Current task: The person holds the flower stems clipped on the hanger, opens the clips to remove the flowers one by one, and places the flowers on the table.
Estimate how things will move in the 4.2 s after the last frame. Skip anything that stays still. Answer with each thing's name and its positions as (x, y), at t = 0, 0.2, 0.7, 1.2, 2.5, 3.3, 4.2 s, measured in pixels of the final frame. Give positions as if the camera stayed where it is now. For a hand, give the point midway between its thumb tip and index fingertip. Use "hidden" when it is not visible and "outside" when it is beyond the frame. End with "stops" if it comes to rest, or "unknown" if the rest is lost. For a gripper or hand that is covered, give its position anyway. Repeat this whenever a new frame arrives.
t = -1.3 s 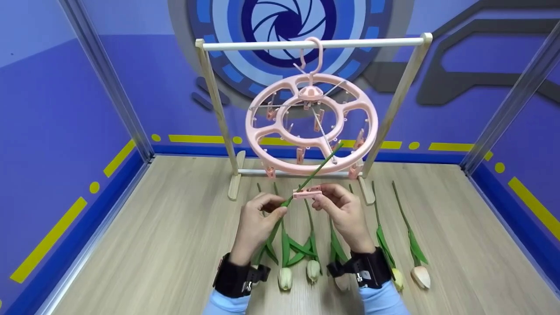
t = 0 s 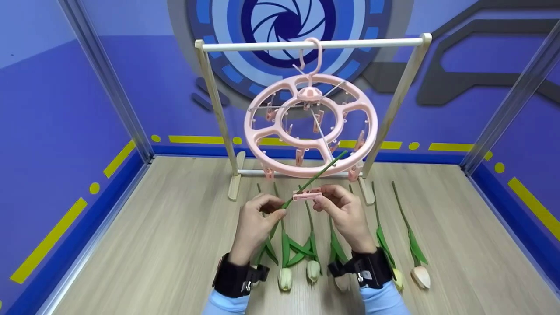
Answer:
yellow tulip with green stem: (283, 208) (283, 208) (281, 208) (279, 207) (277, 208) (275, 211) (254, 208)
left hand: (290, 210) (289, 210) (288, 209) (287, 208) (284, 211) (281, 213) (259, 213)
right hand: (319, 199) (319, 199) (320, 198) (321, 197) (322, 194) (328, 196) (344, 211)

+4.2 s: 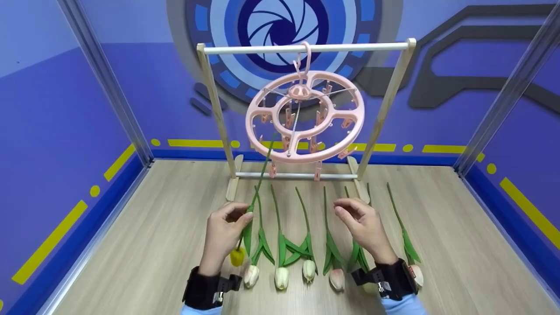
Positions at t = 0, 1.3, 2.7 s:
yellow tulip with green stem: (251, 208) (235, 210) (233, 221)
left hand: (256, 213) (240, 211) (236, 223)
right hand: (338, 210) (337, 209) (321, 219)

